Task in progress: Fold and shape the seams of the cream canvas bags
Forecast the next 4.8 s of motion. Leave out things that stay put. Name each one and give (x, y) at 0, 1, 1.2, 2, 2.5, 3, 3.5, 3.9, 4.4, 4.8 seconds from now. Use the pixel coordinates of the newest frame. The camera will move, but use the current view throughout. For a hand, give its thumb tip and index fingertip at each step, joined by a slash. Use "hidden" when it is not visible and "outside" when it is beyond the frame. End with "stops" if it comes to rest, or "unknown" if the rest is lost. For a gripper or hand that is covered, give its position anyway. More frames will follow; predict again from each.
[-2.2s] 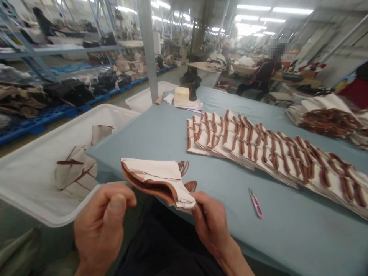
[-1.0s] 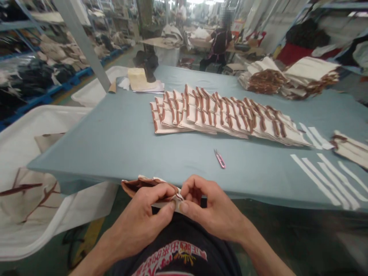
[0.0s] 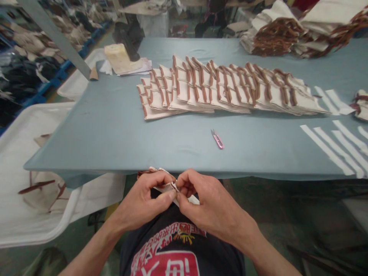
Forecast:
cream canvas bag with brown lining: (170, 188) (188, 201) (188, 202) (183, 211) (183, 209) (186, 204) (179, 199) (176, 190) (174, 193) (168, 181)
pink thread snips: (217, 140) (217, 140) (217, 140) (217, 140) (217, 140) (217, 140) (216, 141) (192, 191) (193, 188) (188, 181)
left hand: (172, 192)/(170, 199) (179, 192)/(179, 201) (178, 189)/(177, 199) (179, 190)/(175, 202) (180, 186)/(172, 204) (180, 180)/(179, 198) (173, 176)/(179, 196) (174, 171)/(175, 191) (175, 173)/(177, 191) (183, 171)/(181, 187)
right hand: (180, 195)/(177, 194) (192, 185)/(193, 193) (189, 185)/(190, 194) (184, 189)/(187, 195) (185, 198)/(187, 202) (207, 156)/(212, 159) (212, 141)/(214, 145) (196, 202)/(195, 205) (193, 194)/(189, 193) (185, 180)/(184, 175)

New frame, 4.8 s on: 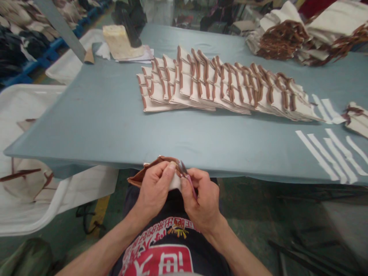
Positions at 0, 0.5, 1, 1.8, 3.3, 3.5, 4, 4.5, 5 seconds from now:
cream canvas bag with brown lining: (167, 176) (177, 189) (168, 180) (148, 195) (151, 220) (155, 221) (152, 226) (153, 223) (157, 222)
pink thread snips: (187, 178) (215, 142) stops
left hand: (183, 167)/(179, 184) (172, 170)/(177, 188) (169, 168)/(173, 185) (141, 182)/(141, 200) (145, 191)/(127, 203) (156, 196)/(140, 210) (145, 212)/(144, 227) (145, 205)/(145, 227) (150, 198)/(147, 221)
right hand: (185, 176)/(184, 172) (213, 140)/(214, 142) (176, 178)/(183, 173) (153, 187)/(153, 182) (153, 179)/(155, 190) (158, 182)/(156, 192) (161, 199)/(159, 205) (157, 199)/(155, 202) (160, 193)/(167, 203)

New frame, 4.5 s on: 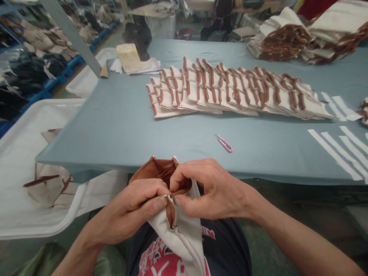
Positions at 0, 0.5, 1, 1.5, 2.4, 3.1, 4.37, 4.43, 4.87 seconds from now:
cream canvas bag with brown lining: (177, 217) (180, 218) (184, 222) (191, 226) (187, 227) (189, 229) (180, 210) (181, 210) (180, 206)
left hand: (171, 199)/(169, 222) (171, 195)/(170, 217) (175, 207)/(170, 226) (178, 214)/(178, 234) (181, 208)/(178, 229) (182, 221)/(173, 237) (178, 182)/(169, 192) (178, 181)/(169, 192) (171, 179)/(166, 191)
right hand: (178, 195)/(177, 198) (180, 190)/(186, 200) (186, 197)/(193, 210) (194, 208)/(196, 216) (188, 204)/(194, 214) (191, 212)/(195, 218) (176, 185)/(179, 181) (175, 189)/(179, 181) (178, 184)/(189, 186)

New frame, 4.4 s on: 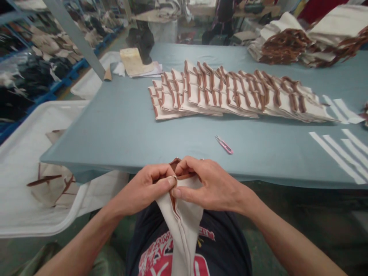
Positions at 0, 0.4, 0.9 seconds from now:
left hand: (178, 181)/(169, 192) (171, 180)/(166, 191) (180, 173)/(171, 188)
right hand: (174, 190)/(179, 181) (178, 185)/(188, 186) (170, 192)/(186, 185)

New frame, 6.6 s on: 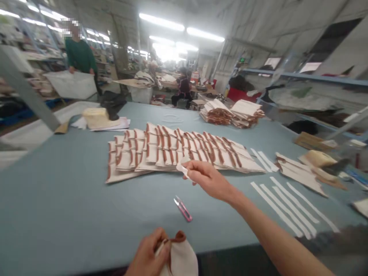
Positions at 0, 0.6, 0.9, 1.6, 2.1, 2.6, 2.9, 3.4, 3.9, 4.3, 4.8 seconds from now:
cream canvas bag with brown lining: (178, 255) outside outside outside outside outside outside outside outside outside outside
white fabric strip: (183, 169) (142, 229) (145, 236) (128, 224) outside outside outside outside outside outside outside
left hand: (172, 251)/(165, 263) outside outside outside outside outside outside outside outside outside outside
right hand: (187, 174)/(189, 181) (162, 243)/(160, 247) (149, 231)/(152, 224) (130, 220)/(130, 225) outside outside outside outside outside outside outside

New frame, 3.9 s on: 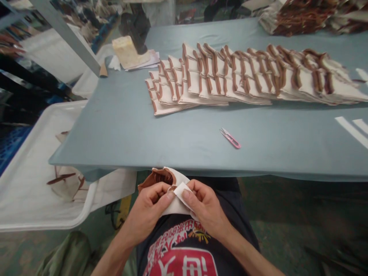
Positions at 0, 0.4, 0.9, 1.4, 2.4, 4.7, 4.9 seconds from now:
cream canvas bag with brown lining: (170, 194) (169, 194) (167, 197) (165, 194) (170, 189) outside outside
white fabric strip: (185, 195) (186, 192) (184, 191) (180, 188) (181, 187) outside outside
left hand: (178, 191)/(174, 202) (172, 188)/(178, 198) (167, 188)/(177, 197) (161, 184)/(168, 195) (168, 187)/(166, 198) outside/(161, 263) outside
right hand: (182, 190)/(187, 201) (179, 190)/(187, 201) (175, 190)/(185, 200) (170, 188)/(181, 198) (173, 190)/(182, 199) (189, 207)/(194, 187) unknown

